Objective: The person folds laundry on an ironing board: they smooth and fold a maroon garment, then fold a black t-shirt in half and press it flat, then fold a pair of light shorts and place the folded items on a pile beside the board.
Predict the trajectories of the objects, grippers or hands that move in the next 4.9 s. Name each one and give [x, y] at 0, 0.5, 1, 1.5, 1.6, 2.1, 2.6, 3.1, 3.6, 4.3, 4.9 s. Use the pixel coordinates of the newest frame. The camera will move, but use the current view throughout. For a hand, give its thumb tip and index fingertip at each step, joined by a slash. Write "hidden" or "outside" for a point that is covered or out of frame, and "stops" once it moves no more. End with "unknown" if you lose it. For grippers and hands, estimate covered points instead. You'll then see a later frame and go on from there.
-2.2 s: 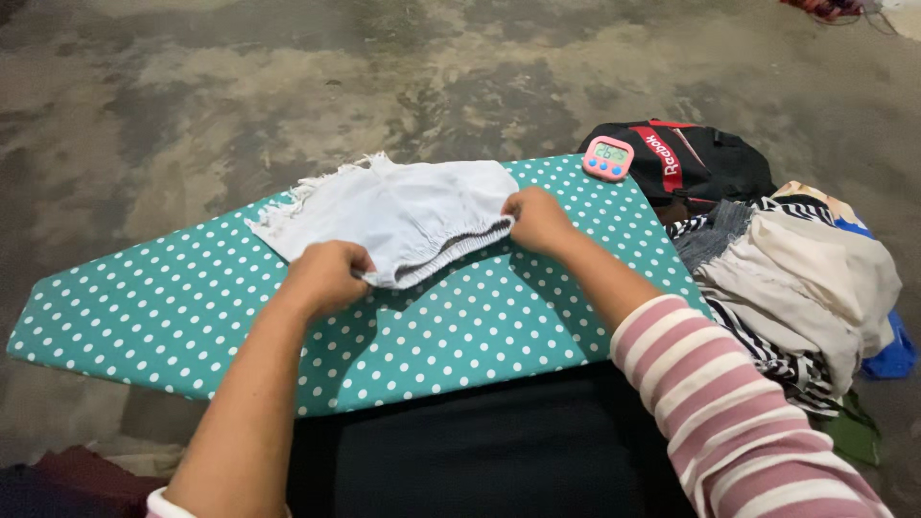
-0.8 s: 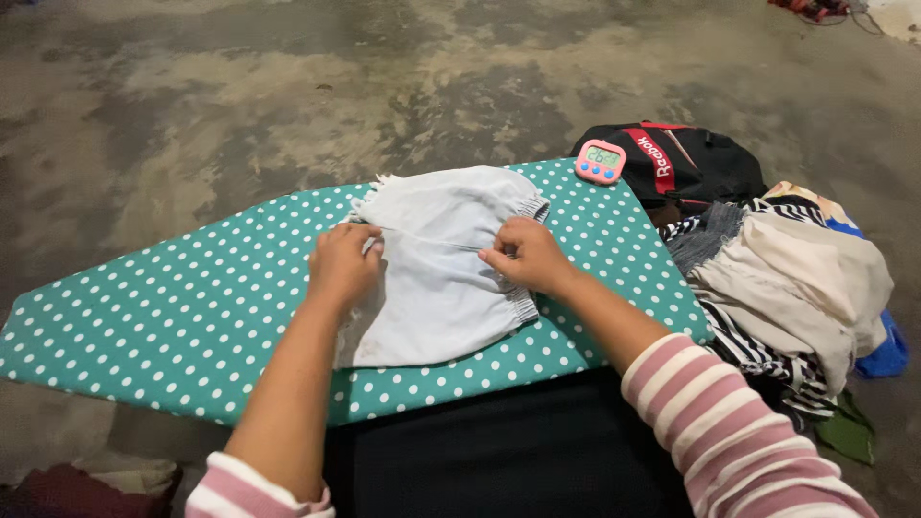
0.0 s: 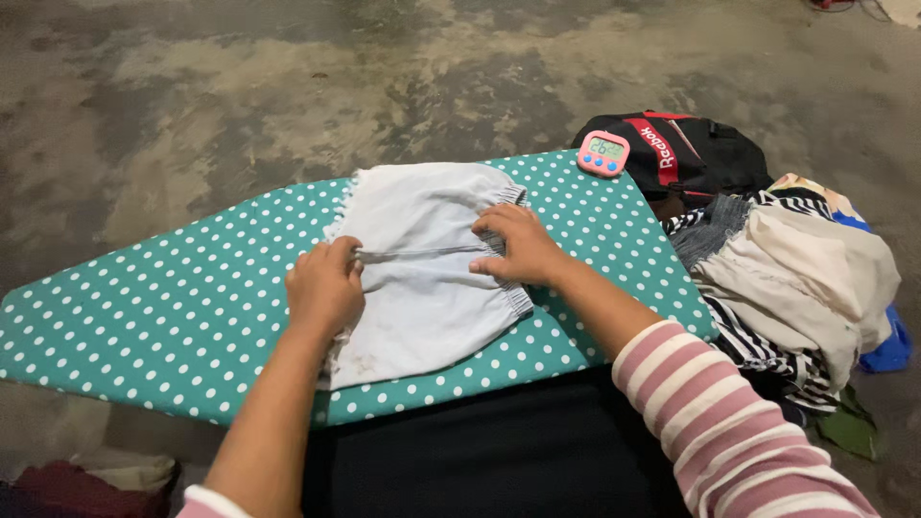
light blue frayed shorts: [424, 268] [409, 280] [396, 192] [400, 245] [403, 245] [400, 241] [409, 241] [411, 241] [380, 233] [366, 249] [420, 263]
left hand: [358, 267]/[356, 248] [328, 234]/[321, 220] [288, 196]/[292, 182] [326, 292]/[336, 290] [337, 265]/[345, 263] [399, 261]/[369, 232] [407, 268]/[389, 237] [411, 262]/[391, 231] [400, 231]/[370, 181] [343, 265]/[306, 234] [381, 255]/[391, 209]
right hand: [475, 270]/[476, 233] [484, 237]/[482, 224] [484, 184]/[489, 157] [472, 259]/[489, 245] [476, 222]/[496, 223] [463, 236]/[491, 216] [479, 227]/[503, 214] [473, 216]/[500, 193] [423, 200]/[433, 181] [441, 232]/[448, 218] [456, 234]/[467, 211]

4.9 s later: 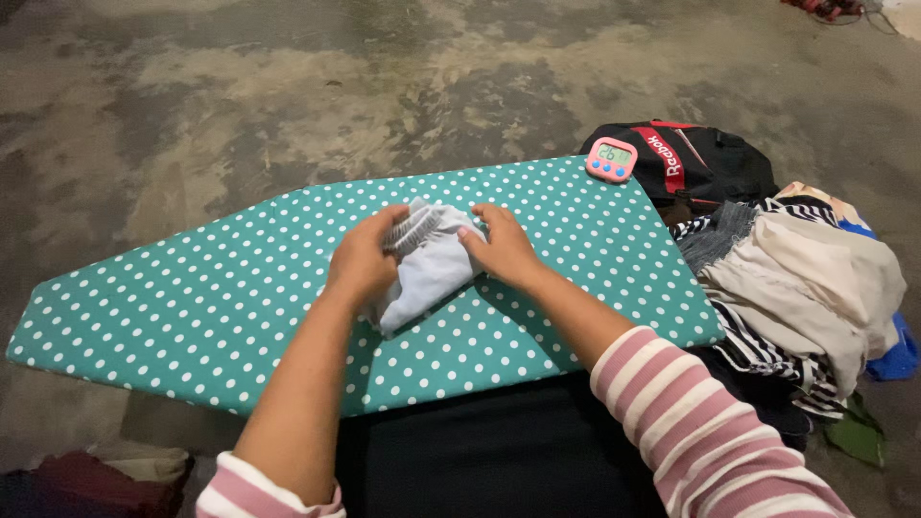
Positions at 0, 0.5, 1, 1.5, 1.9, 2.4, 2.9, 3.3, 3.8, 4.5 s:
light blue frayed shorts: [427, 262] [419, 263] [418, 248] [409, 252] [353, 262] [195, 316] [2, 421] outside outside outside
left hand: [389, 254]/[399, 208] [388, 252]/[324, 265] [378, 244]/[353, 234] [362, 250]/[345, 232] [305, 261]/[286, 243] [152, 323]/[121, 310] outside outside outside [39, 484]/outside
right hand: [462, 234]/[474, 212] [457, 241]/[480, 228] [462, 233]/[480, 236] [461, 235]/[466, 217] [412, 236]/[411, 220] [300, 272]/[276, 258] [170, 348]/[135, 345] [88, 448]/[25, 452] [121, 482]/[81, 470] [82, 450]/[64, 400]

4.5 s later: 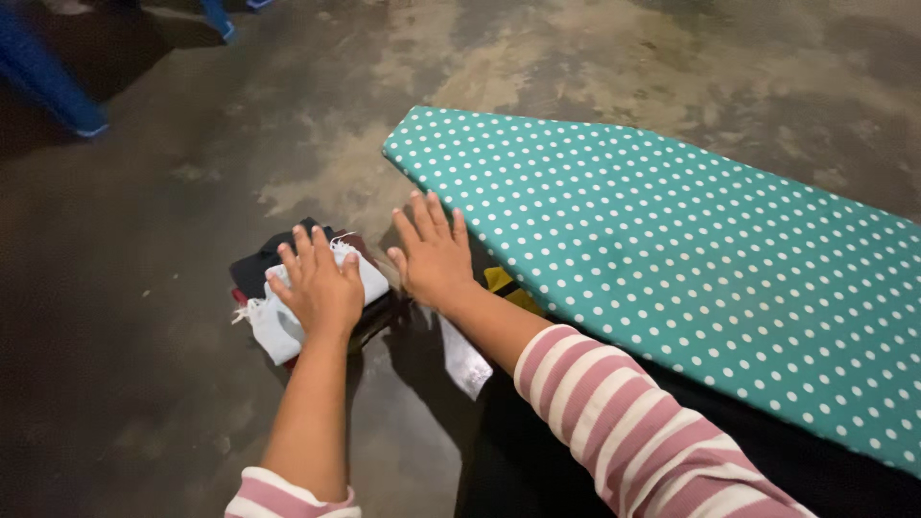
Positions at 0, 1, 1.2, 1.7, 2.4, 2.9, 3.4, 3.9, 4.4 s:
light blue frayed shorts: [305, 302] [357, 304] [357, 304] [357, 304] hidden hidden hidden hidden hidden
left hand: [352, 258]/[314, 231] [620, 230]/[607, 193] [660, 238]/[650, 200] [786, 271]/[781, 231] outside outside outside outside outside
right hand: [392, 252]/[398, 211] [644, 239]/[662, 209] [691, 245]/[710, 217] [810, 279]/[839, 253] outside outside outside outside outside

